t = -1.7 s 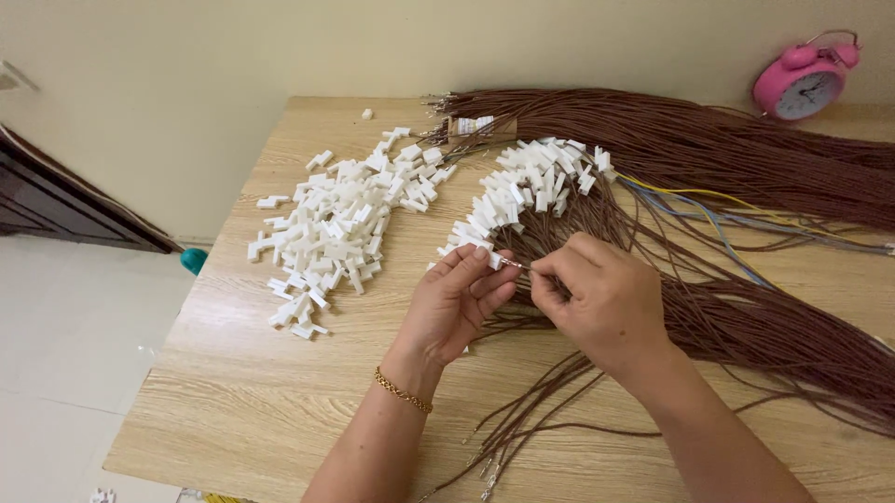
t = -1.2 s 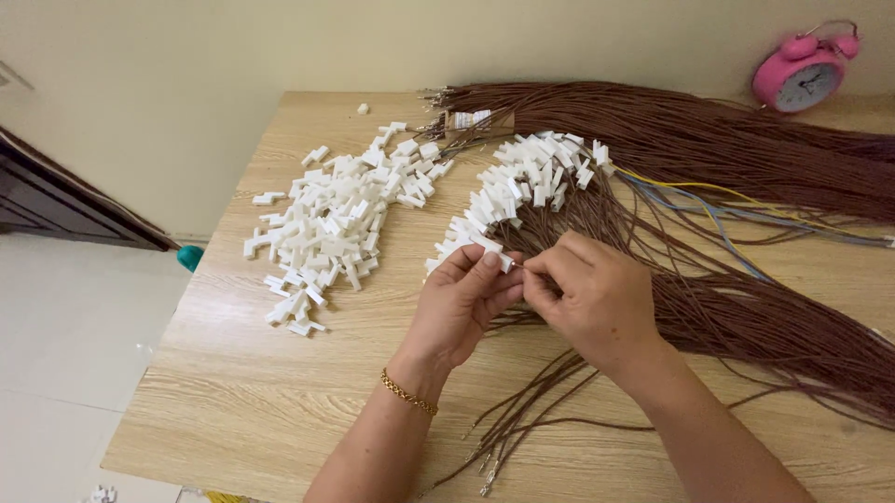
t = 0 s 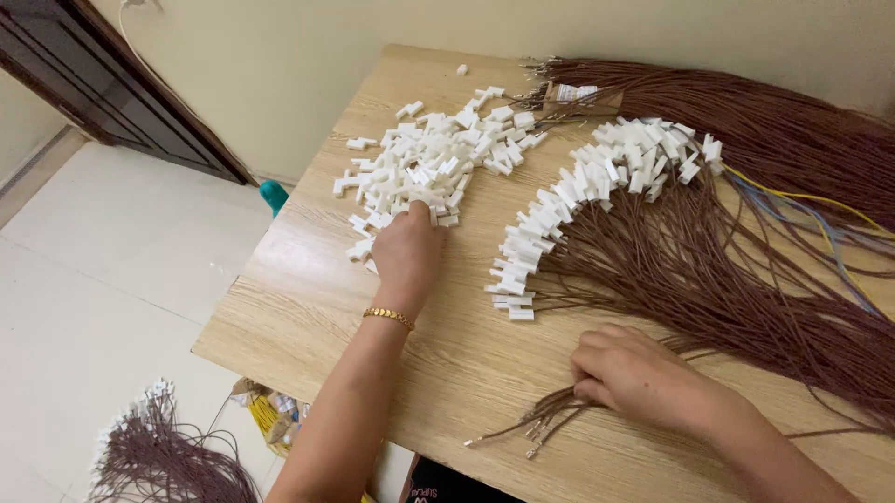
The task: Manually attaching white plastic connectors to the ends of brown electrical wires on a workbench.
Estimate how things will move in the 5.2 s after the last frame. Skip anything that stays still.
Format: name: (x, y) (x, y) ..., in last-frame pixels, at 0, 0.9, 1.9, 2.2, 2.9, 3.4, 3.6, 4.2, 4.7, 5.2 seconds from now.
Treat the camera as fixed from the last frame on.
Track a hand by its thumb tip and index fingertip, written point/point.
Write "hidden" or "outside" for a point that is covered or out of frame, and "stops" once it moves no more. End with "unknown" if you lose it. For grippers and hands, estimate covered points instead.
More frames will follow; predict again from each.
white plastic connector: hidden (495, 194) (564, 231) (567, 227) (567, 237) (561, 231) (564, 232) (568, 236) (579, 238) hidden
small bunch of brown wires: (566, 395) (601, 272) (608, 240) (612, 244) (621, 240) (621, 249) (620, 251) (619, 252) (614, 253) (664, 214)
left hand: (436, 228)/(423, 225) (489, 200)/(499, 198) (546, 223)/(554, 223) (556, 226)/(568, 203) (571, 246)/(575, 229) (558, 233)/(573, 220) (562, 232)/(578, 215) (565, 235)/(574, 209) (587, 246)/(588, 220) (465, 233)/(460, 216)
right hand: (581, 394)/(583, 382) (597, 285)/(596, 281) (615, 251)/(619, 247) (619, 251)/(627, 250) (631, 251)/(634, 246) (625, 259)/(635, 248) (622, 261)/(635, 250) (621, 262)/(633, 253) (612, 261)/(626, 254) (648, 227)/(641, 221)

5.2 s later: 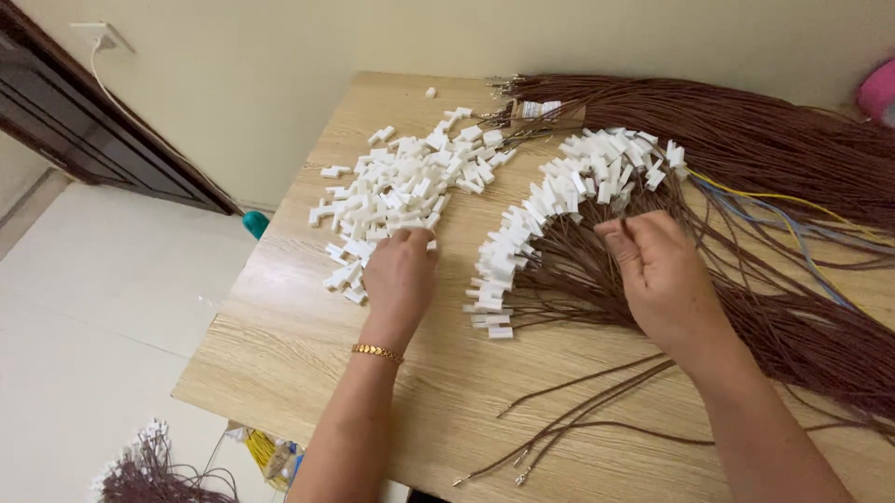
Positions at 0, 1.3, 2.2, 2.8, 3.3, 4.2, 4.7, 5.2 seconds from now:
small bunch of brown wires: (620, 224) (588, 256) (591, 258) (584, 261) (587, 247) (600, 240) (593, 247) (589, 258)
white plastic connector: hidden (543, 248) (546, 252) (559, 264) (564, 251) hidden hidden hidden
white plastic connector: hidden hidden hidden hidden hidden (409, 271) (514, 232) (534, 237)
left hand: (435, 251)/(429, 235) (520, 233)/(541, 241) (520, 237)/(540, 244) (543, 246)/(556, 257) (542, 243)/(542, 230) (417, 286)/(409, 258) (518, 254)/(517, 213) (525, 235)/(527, 222)
right hand: (604, 237)/(600, 232) (592, 269)/(596, 264) (597, 264)/(602, 263) (585, 271)/(593, 269) (595, 256)/(594, 250) (605, 250)/(600, 246) (596, 263)/(600, 248) (594, 270)/(595, 261)

